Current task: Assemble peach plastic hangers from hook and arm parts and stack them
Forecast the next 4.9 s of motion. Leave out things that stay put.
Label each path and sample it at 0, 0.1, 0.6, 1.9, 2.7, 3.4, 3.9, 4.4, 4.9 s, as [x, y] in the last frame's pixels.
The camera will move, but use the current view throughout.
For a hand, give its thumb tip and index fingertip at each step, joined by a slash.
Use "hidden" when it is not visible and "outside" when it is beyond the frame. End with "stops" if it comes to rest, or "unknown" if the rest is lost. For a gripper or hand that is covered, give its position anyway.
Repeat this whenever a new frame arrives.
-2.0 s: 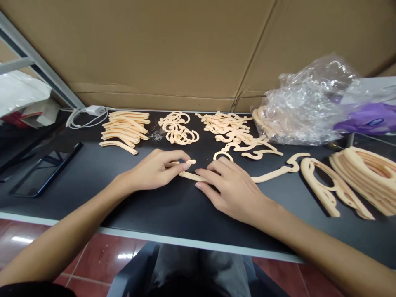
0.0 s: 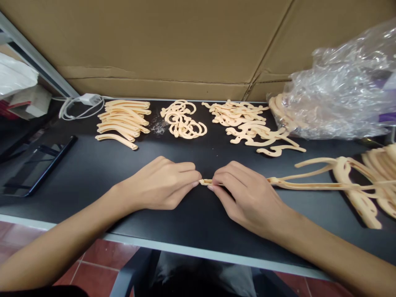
peach folding hanger: [273, 181] [273, 181] [277, 180] [279, 177] [282, 178] [281, 180] [279, 181] [277, 179] [274, 171]
peach notched hanger end piece: [200, 181] [201, 182] [208, 196] [202, 191] [204, 193] hidden hidden hidden hidden
left hand: [195, 182]/[193, 185] [195, 182]/[193, 185] [200, 191]/[197, 193] [189, 186]/[190, 196] [191, 187]/[188, 196] [197, 185]/[192, 193] [197, 185]/[190, 196] [193, 188]/[190, 198] [190, 169]/[193, 168]
right hand: [214, 184]/[214, 189] [214, 184]/[214, 189] [215, 182]/[215, 193] [216, 191]/[216, 199] [216, 197]/[214, 201] [216, 188]/[216, 198] [217, 186]/[217, 199] [218, 187]/[218, 202] [220, 180]/[213, 181]

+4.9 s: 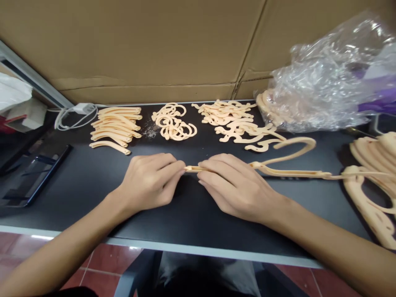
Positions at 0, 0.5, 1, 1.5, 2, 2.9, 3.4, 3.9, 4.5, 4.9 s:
peach folding hanger: [256, 167] [244, 121] [219, 109] [189, 136] [178, 140] [191, 156] [190, 158] [192, 158] [196, 172] [194, 172]
peach notched hanger end piece: hidden hidden hidden [113, 173] [113, 161] [114, 169] [123, 184] [116, 191] [104, 203] [106, 197]
left hand: [179, 170]/[183, 169] [162, 147]/[165, 149] [157, 142]/[159, 143] [180, 161]/[178, 145] [167, 154]/[168, 153] [178, 172]/[177, 171] [140, 186]/[136, 178] [159, 178]/[158, 166] [192, 176]/[196, 170] [189, 176]/[193, 172]
right hand: [207, 179]/[201, 180] [215, 172]/[212, 176] [268, 114]/[260, 121] [235, 136]/[234, 143] [285, 104]/[267, 114] [252, 184]/[257, 184] [256, 184]/[260, 181] [257, 185]/[254, 176] [262, 193]/[256, 182] [263, 188]/[262, 183]

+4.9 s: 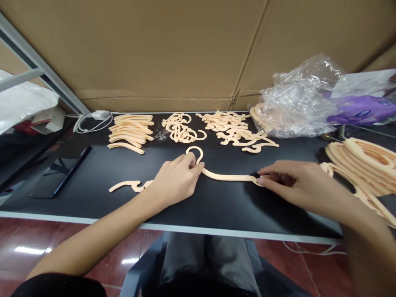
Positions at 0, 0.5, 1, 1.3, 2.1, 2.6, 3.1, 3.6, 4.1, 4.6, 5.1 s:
peach folding hanger: [200, 168] [199, 167] [199, 165] [199, 166] [204, 164] [207, 166] [207, 170] [209, 178] [210, 187] [209, 187] [205, 191]
peach notched hanger end piece: [129, 186] [131, 184] [131, 184] [131, 184] [137, 173] [140, 172] [142, 167] [143, 160] [151, 160] [163, 174] [169, 191]
left hand: [197, 171]/[199, 168] [222, 202]/[223, 190] [234, 230]/[227, 189] [232, 243]/[229, 189] [231, 242]/[229, 189] [232, 242]/[232, 192] [231, 242]/[234, 195] [173, 189]/[170, 172] [162, 189]/[159, 176] [165, 197]/[163, 177] [161, 197]/[176, 190]
right hand: [258, 179]/[258, 178] [265, 186]/[264, 181] [264, 190]/[268, 188] [263, 189]/[268, 186] [256, 194]/[253, 178] [258, 196]/[243, 179] [264, 196]/[243, 188] [267, 194]/[246, 189] [268, 192]/[248, 190] [267, 193]/[248, 190] [263, 193]/[246, 190]

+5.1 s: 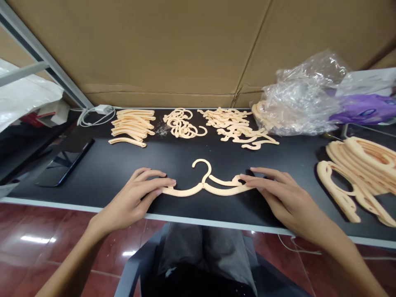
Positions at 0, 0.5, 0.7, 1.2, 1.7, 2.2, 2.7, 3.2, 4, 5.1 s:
peach folding hanger: [203, 185] [203, 191] [201, 193] [198, 172] [200, 176] [245, 175] [350, 190] [348, 189] [327, 168] [328, 168]
peach notched hanger end piece: [168, 185] [165, 179] [167, 176] hidden hidden hidden hidden hidden hidden hidden
folded peach hanger: [351, 192] [351, 192] [351, 192] [351, 192] [351, 192] [351, 192] [351, 192] [351, 192] [328, 176] [328, 175]
left hand: [160, 189]/[175, 183] [153, 186]/[176, 187] [157, 185]/[177, 186] [200, 191]/[200, 166] [189, 187]/[206, 162] [194, 182]/[200, 159] [194, 183]/[202, 163] [194, 182]/[202, 165] [194, 184]/[202, 166] [140, 145]/[144, 144]
right hand: [260, 188]/[243, 184] [265, 192]/[240, 188] [258, 190]/[233, 193] [221, 174]/[208, 179] [216, 188]/[205, 167] [262, 191]/[262, 180] [349, 202]/[371, 196] [340, 208]/[369, 200] [329, 184]/[355, 178] [199, 158]/[196, 155]

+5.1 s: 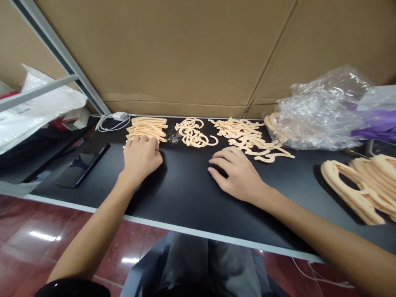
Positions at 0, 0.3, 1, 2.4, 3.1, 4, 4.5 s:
peach hanger hook: [211, 142] [211, 142] [206, 150] [219, 165] [226, 164] [212, 132] [213, 136]
curved peach hanger arm: [126, 147] [126, 147] [126, 147] [171, 162] [231, 178] [212, 176] [234, 162]
left hand: [153, 152]/[157, 150] [183, 159]/[188, 154] [195, 169]/[203, 157] [180, 162]/[178, 164] [234, 184]/[229, 181] [219, 147]/[214, 147] [220, 151]/[213, 151]
right hand: [211, 167]/[208, 164] [206, 168]/[208, 147] [215, 168]/[204, 165] [228, 154]/[219, 152] [239, 150]/[228, 148] [209, 184]/[203, 176] [229, 161]/[219, 158]

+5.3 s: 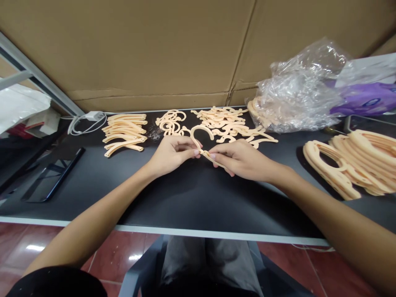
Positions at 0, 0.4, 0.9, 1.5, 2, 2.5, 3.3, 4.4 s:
peach hanger hook: [197, 136] [200, 142] [193, 149] [201, 169] [198, 156] [198, 155] [201, 156] [201, 160]
left hand: [203, 153]/[202, 152] [203, 155]/[204, 153] [202, 158]/[204, 157] [205, 166]/[210, 169] [203, 159]/[208, 159] [204, 159]/[206, 161] [207, 166]/[212, 171] [204, 167]/[207, 170]
right hand: [212, 156]/[215, 168] [213, 157]/[215, 167] [217, 158]/[214, 166] [220, 164]/[219, 173] [217, 160]/[216, 167] [217, 159]/[218, 167] [220, 156]/[224, 165] [222, 166]/[225, 176]

